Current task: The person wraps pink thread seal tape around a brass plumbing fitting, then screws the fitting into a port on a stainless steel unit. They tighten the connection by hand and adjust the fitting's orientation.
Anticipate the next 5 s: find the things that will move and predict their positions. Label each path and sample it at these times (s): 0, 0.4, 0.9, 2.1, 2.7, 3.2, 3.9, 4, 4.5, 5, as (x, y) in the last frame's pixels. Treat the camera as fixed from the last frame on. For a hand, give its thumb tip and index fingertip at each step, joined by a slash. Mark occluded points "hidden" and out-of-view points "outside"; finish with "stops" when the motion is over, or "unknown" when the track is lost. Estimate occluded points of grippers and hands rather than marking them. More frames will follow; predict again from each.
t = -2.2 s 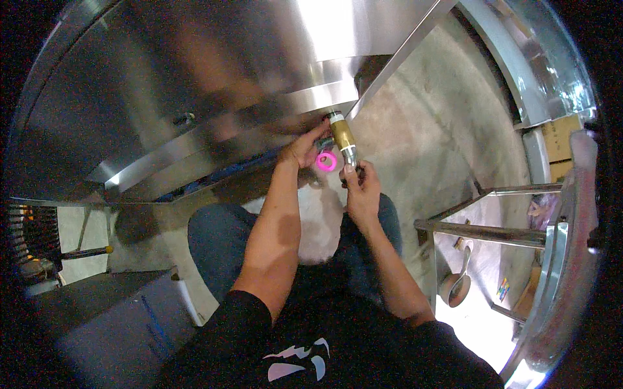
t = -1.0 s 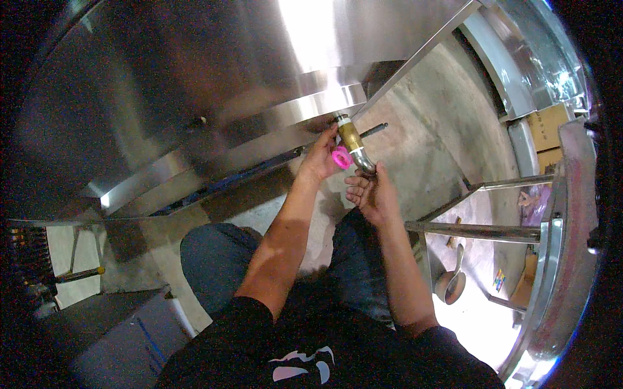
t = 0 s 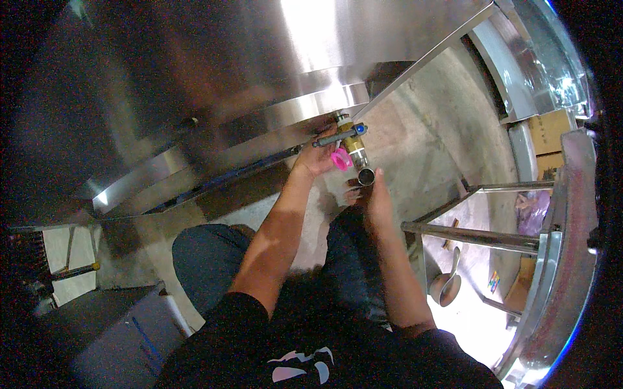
brass ball valve with lever handle: (351, 137) (350, 136) (350, 136) (342, 132) (330, 132) (325, 129) (333, 132) (331, 130) (326, 141) (324, 144)
curved steel elbow spout: (362, 168) (365, 164) (362, 163) hidden (334, 173) (328, 171) (336, 179) (336, 180) (332, 189) (329, 190)
pink thread seal tape spool: (341, 159) (343, 157) (338, 160) (330, 172) (313, 196) (311, 191) (309, 182) (306, 181) hidden hidden
left hand: (331, 128)/(342, 124) (332, 125)/(349, 124) (335, 129)/(344, 126) (323, 139)/(329, 141) (302, 145)/(317, 163) (307, 159)/(293, 145) (324, 139)/(312, 141) (326, 144)/(310, 143) (318, 158)/(315, 144) (326, 153)/(312, 148)
right hand: (375, 170)/(360, 169) (379, 164)/(368, 163) (357, 176)/(369, 171) (345, 132)/(350, 143) (340, 127)/(329, 146) (336, 126)/(324, 140) (331, 129)/(332, 142) (328, 127)/(331, 142) (326, 133)/(323, 151) (322, 137)/(312, 155)

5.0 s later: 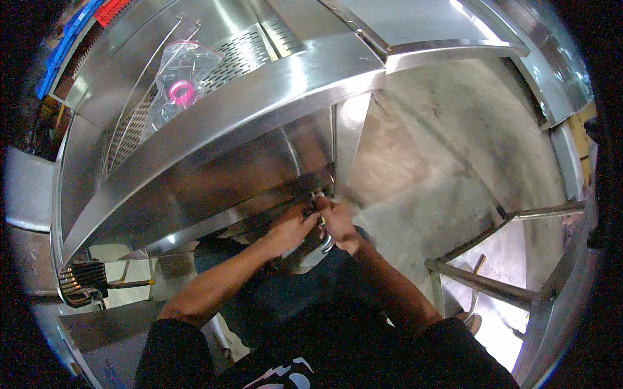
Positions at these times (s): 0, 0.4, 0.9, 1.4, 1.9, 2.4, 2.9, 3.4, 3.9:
curved steel elbow spout: (327, 242) (329, 243) (332, 241) (332, 244) (326, 245) (323, 249) (320, 249) (322, 245) (331, 226)
right hand: (318, 199)/(314, 212) (319, 199)/(316, 211) (324, 197)/(323, 205) (325, 199)/(324, 207) (319, 210)/(317, 215) (310, 208)/(312, 219) (310, 206)/(307, 218) (314, 211)/(313, 219) (322, 230)/(323, 236)

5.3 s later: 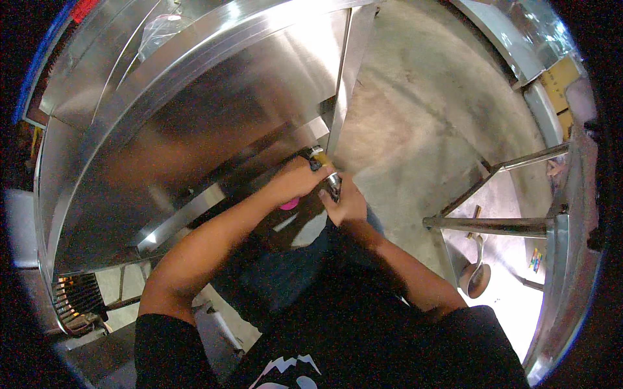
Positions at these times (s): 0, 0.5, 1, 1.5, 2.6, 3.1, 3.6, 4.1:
brass ball valve with lever handle: (323, 161) (323, 163) (326, 163) (316, 156) (311, 163) (320, 160) (330, 159) (329, 162)
pink thread seal tape spool: (288, 203) (282, 204) (278, 210) (276, 207) (275, 221) (284, 212) (281, 215) (299, 245)
left hand: (334, 167)/(315, 171) (332, 171)/(308, 174) (318, 177)/(306, 166) (300, 168)/(305, 177) (300, 179)/(299, 184) (318, 170)/(317, 163) (317, 172)/(304, 178) (314, 204)/(310, 205)
right hand: (327, 192)/(339, 177) (334, 195)/(338, 174) (339, 184)/(349, 163) (314, 176)/(321, 163) (300, 179)/(304, 170) (305, 185)/(304, 177) (339, 200)/(340, 178) (338, 198)/(342, 186)

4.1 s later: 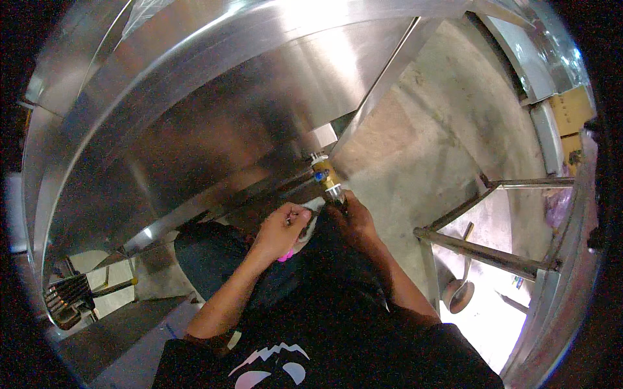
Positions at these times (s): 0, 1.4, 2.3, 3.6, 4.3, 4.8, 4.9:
curved steel elbow spout: (337, 197) (341, 188) (334, 186) (348, 191) (337, 190) (331, 199) (331, 195)
pink thread seal tape spool: (286, 256) (318, 221) (295, 230) (317, 227) (321, 221) (315, 221) (312, 217)
left hand: (305, 215)/(301, 215) (330, 184)/(332, 186) (305, 188)/(301, 192) (336, 186)/(330, 192) (340, 184)/(330, 187) stops
right hand: (331, 210)/(336, 197) (346, 190)/(349, 188) (354, 188)/(322, 202) (339, 196)/(345, 189) (351, 191)/(328, 197) (335, 219)/(343, 197) (341, 210)/(346, 193)

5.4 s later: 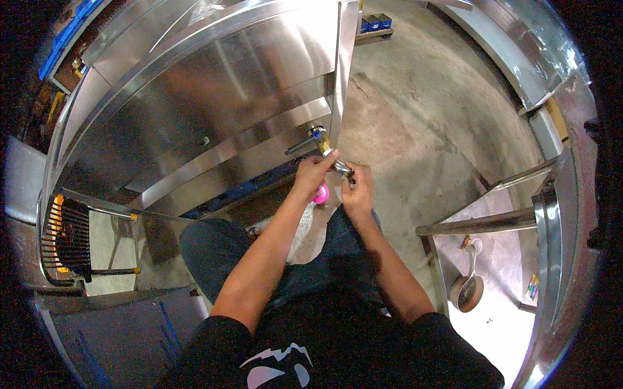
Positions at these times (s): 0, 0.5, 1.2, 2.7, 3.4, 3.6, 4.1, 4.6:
brass ball valve with lever handle: (323, 142) (323, 142) (324, 144) hidden hidden hidden hidden (313, 121)
curved steel elbow spout: (341, 167) (340, 185) (359, 145) hidden hidden hidden hidden (430, 63)
left hand: (335, 156)/(331, 162) (337, 177)/(336, 168) (311, 137)/(300, 139) (309, 158)/(306, 168) (312, 155)/(307, 167) (314, 154)/(308, 166) (323, 153)/(316, 153) (272, 156)/(270, 150)
right hand: (344, 176)/(349, 164) (342, 176)/(336, 178) (347, 133)/(345, 142) (313, 165)/(309, 163) (314, 164)/(313, 163) (312, 161)/(311, 160) (326, 156)/(320, 157) (414, 61)/(404, 62)

